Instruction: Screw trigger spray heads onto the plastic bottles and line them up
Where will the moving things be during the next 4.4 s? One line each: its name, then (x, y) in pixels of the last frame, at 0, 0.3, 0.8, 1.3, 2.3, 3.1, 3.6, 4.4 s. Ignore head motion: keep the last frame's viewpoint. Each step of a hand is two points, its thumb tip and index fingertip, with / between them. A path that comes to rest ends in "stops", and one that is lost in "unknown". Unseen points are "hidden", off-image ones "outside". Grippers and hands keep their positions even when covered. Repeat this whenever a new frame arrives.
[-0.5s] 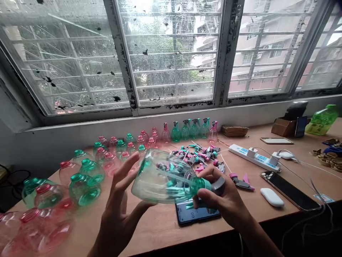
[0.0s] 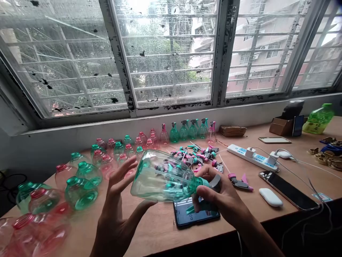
green plastic bottle: (161, 178) (160, 182) (160, 179) (163, 178) (169, 178) (166, 178) (168, 175) (164, 177)
teal and grey spray head: (212, 184) (213, 192) (211, 190) (215, 186) (223, 185) (218, 187) (217, 184) (215, 187)
left hand: (153, 197)/(141, 174) (147, 196)/(138, 182) (151, 194)/(142, 172) (153, 194)/(143, 170) (154, 196)/(145, 173) (155, 196)/(145, 181) (151, 193)/(146, 175) (158, 193)/(146, 165)
right hand: (194, 189)/(198, 184) (189, 200)/(196, 187) (188, 197)/(194, 185) (194, 193)/(199, 183) (201, 190)/(204, 182) (196, 192)/(201, 182) (197, 187)/(200, 180) (191, 191)/(198, 179)

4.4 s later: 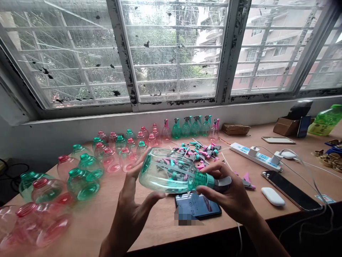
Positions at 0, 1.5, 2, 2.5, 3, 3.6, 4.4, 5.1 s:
left hand: (162, 187)/(150, 159) (157, 187)/(149, 169) (154, 186)/(147, 166) (158, 186)/(149, 161) (160, 185)/(149, 162) (163, 188)/(150, 162) (155, 184)/(148, 163) (162, 188)/(148, 162)
right hand: (195, 187)/(203, 175) (199, 184)/(204, 175) (198, 183)/(201, 176) (196, 181)/(200, 175) (197, 180)/(202, 174) (196, 182)/(201, 175) (196, 183)/(201, 176) (190, 189)/(197, 178)

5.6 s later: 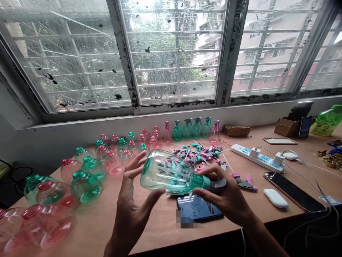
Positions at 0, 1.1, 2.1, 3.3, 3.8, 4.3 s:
left hand: (162, 185)/(151, 166) (161, 187)/(150, 163) (162, 189)/(152, 166) (160, 187)/(151, 165) (158, 189)/(149, 174) (160, 190)/(151, 169)
right hand: (191, 190)/(199, 178) (194, 184)/(199, 177) (197, 181)/(201, 176) (194, 187)/(201, 176) (195, 189)/(200, 180) (195, 184)/(200, 176)

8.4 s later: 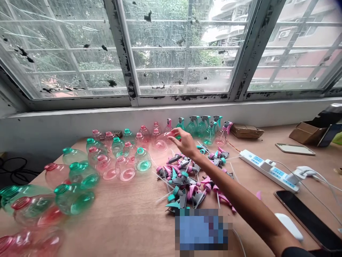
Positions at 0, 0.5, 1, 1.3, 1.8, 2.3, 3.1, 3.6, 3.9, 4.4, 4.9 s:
pink plastic bottle: (160, 146) (160, 173) (158, 214) (180, 211) (197, 219) (206, 246) (195, 232) (183, 236) (177, 239) (182, 236) (184, 236)
pink and grey spray head: hidden (222, 183) (218, 184) (213, 178) (243, 184) (294, 196) (283, 181) (221, 173) (221, 222) (217, 221) (222, 229)

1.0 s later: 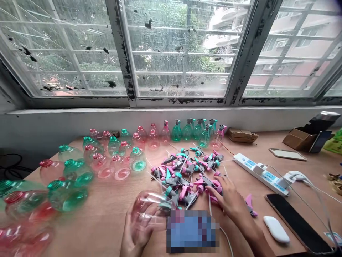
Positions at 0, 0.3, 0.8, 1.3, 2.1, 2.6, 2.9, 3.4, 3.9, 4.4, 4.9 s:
pink plastic bottle: (150, 212) (171, 210) (186, 217) (193, 243) (183, 229) (172, 234) (166, 236) (171, 234) (174, 234) (172, 236) (169, 240)
pink and grey spray head: (212, 186) (207, 179) (235, 186) (283, 198) (272, 184) (213, 174) (212, 222) (209, 222) (214, 230) (210, 228) (208, 230)
left hand: (150, 218)/(142, 196) (171, 221)/(148, 194) (189, 228)/(167, 194) outside/(168, 213) (184, 250)/(163, 201) unknown

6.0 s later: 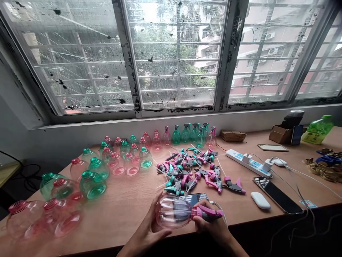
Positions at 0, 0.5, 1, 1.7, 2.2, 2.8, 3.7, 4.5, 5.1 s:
left hand: (169, 229)/(164, 192) (167, 231)/(164, 191) (167, 229)/(162, 190) (163, 229)/(165, 190) (164, 231)/(167, 193) (164, 232)/(166, 195) (163, 242)/(167, 198) stops

